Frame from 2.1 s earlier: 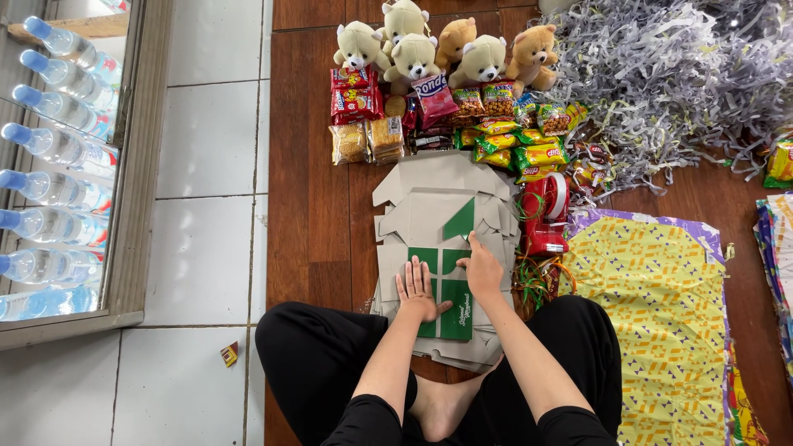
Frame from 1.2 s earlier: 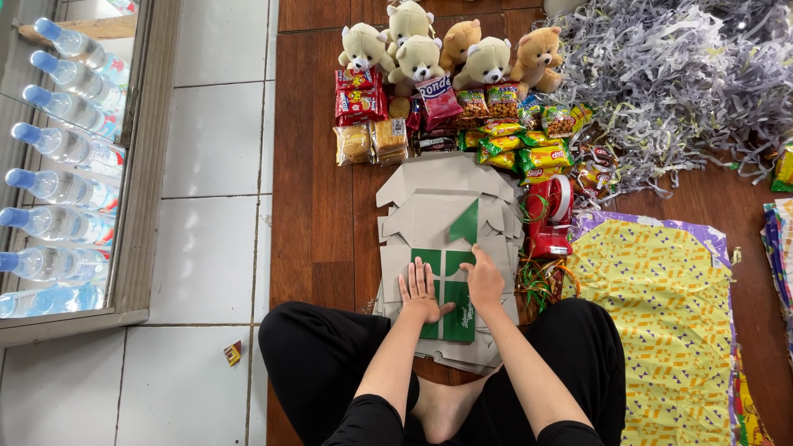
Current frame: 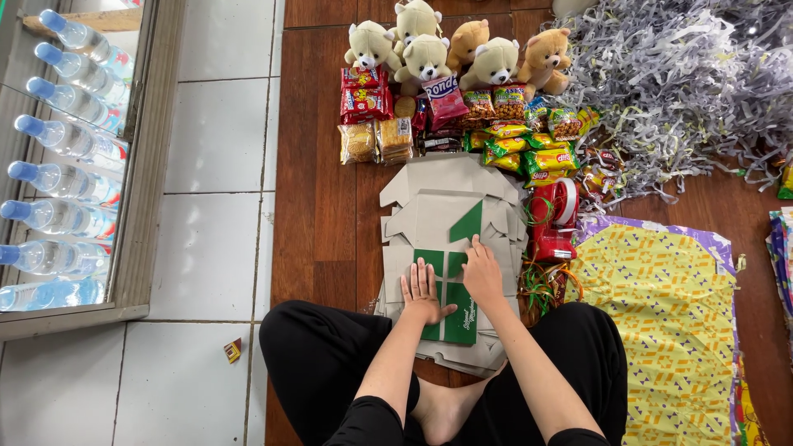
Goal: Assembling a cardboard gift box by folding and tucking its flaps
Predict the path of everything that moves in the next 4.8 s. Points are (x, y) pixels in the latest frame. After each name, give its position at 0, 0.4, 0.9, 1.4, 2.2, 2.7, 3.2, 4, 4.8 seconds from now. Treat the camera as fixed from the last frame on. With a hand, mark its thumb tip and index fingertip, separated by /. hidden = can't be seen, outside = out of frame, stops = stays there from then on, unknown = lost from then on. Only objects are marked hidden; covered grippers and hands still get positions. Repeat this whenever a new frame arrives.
left hand: (458, 305)/(430, 267) (457, 312)/(429, 267) (452, 324)/(423, 266) (414, 270)/(415, 250) (404, 228)/(399, 206) (434, 243)/(428, 226) (445, 258)/(431, 227) (451, 255)/(431, 227) (452, 254)/(433, 227)
right hand: (463, 264)/(468, 251) (432, 268)/(464, 241) (422, 281)/(463, 239) (418, 280)/(461, 238) (417, 279)/(462, 240) (420, 280)/(461, 239) (429, 284)/(463, 239) (442, 263)/(462, 237) (449, 259)/(463, 238)

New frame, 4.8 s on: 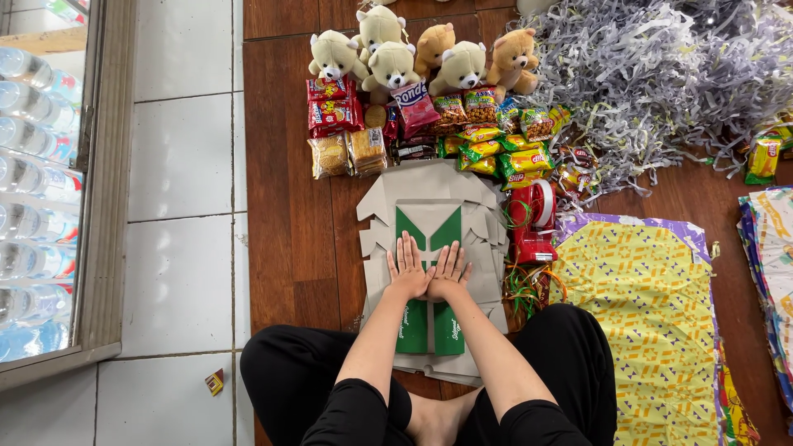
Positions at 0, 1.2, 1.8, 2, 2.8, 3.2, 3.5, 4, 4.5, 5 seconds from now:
green and grey cardboard gift box: (430, 279) (421, 287) (432, 287) (437, 288) (434, 295) stops
left hand: (435, 266)/(413, 239) (378, 270)/(387, 247) (401, 279)/(399, 251) (406, 273)/(405, 255) (395, 254)/(394, 248) (415, 283)/(406, 259) (425, 293)/(409, 262) (425, 294)/(421, 262) stops
right hand: (432, 269)/(445, 247) (441, 286)/(457, 253) (461, 280)/(473, 257) (465, 271)/(478, 246) (458, 252)/(463, 254) (454, 259)/(462, 256) (457, 272)/(456, 251) (430, 296)/(442, 266) (430, 296)/(444, 267) (440, 301)/(444, 268)

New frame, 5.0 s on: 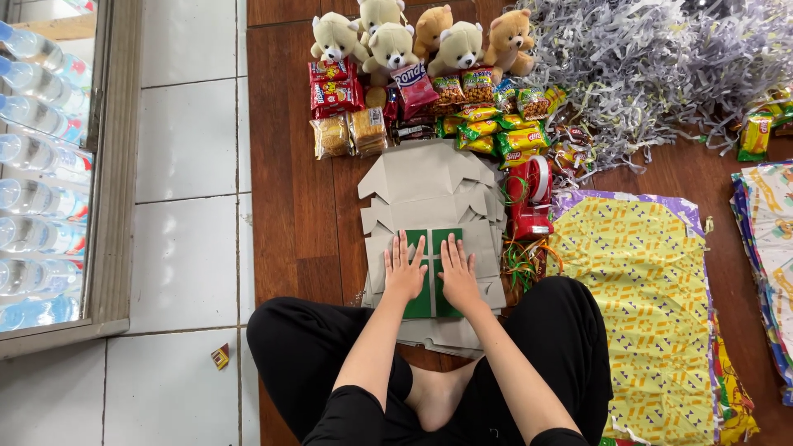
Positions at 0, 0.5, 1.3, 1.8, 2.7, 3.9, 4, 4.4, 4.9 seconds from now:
left hand: (426, 265)/(423, 238) (425, 265)/(422, 236) (418, 264)/(422, 233) (424, 262)/(423, 233) (432, 310)/(408, 275) stops
right hand: (440, 275)/(443, 243) (446, 284)/(447, 252) (432, 308)/(443, 266) (419, 327)/(442, 267) (425, 324)/(441, 266) stops

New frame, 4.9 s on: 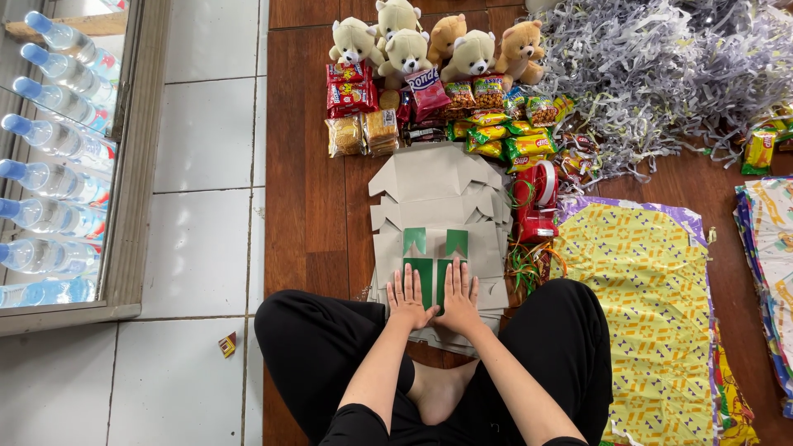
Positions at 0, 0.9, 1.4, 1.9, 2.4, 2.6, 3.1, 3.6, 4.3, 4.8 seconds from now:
right hand: (432, 319)/(449, 266) (447, 280)/(468, 231) (442, 290)/(458, 235) (442, 291)/(459, 235) (443, 291)/(458, 234) (443, 289)/(460, 237) (442, 285)/(458, 248) (431, 255)/(447, 232) (425, 251)/(441, 227) (424, 252)/(440, 228)

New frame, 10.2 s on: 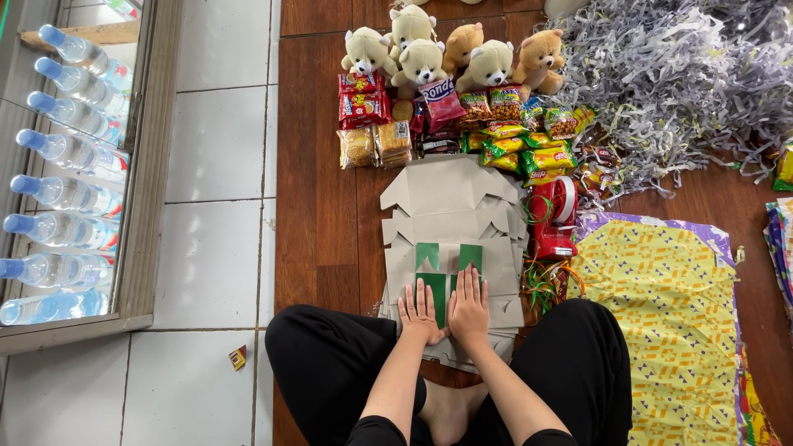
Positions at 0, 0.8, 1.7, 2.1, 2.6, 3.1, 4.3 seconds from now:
green and grey cardboard gift box: (449, 289) (447, 289) (447, 290) (445, 288) (453, 269) stops
left hand: (453, 329)/(428, 288) (450, 331)/(426, 288) (422, 322)/(403, 297) (423, 342)/(409, 313) (422, 318)/(414, 290) (417, 319)/(412, 301) (405, 313)/(408, 300)
right hand: (454, 292)/(460, 271) (453, 292)/(459, 272) (476, 310)/(481, 293) (474, 315)/(481, 294) (478, 298)/(488, 276) (479, 309)/(475, 293) (428, 361)/(434, 303)

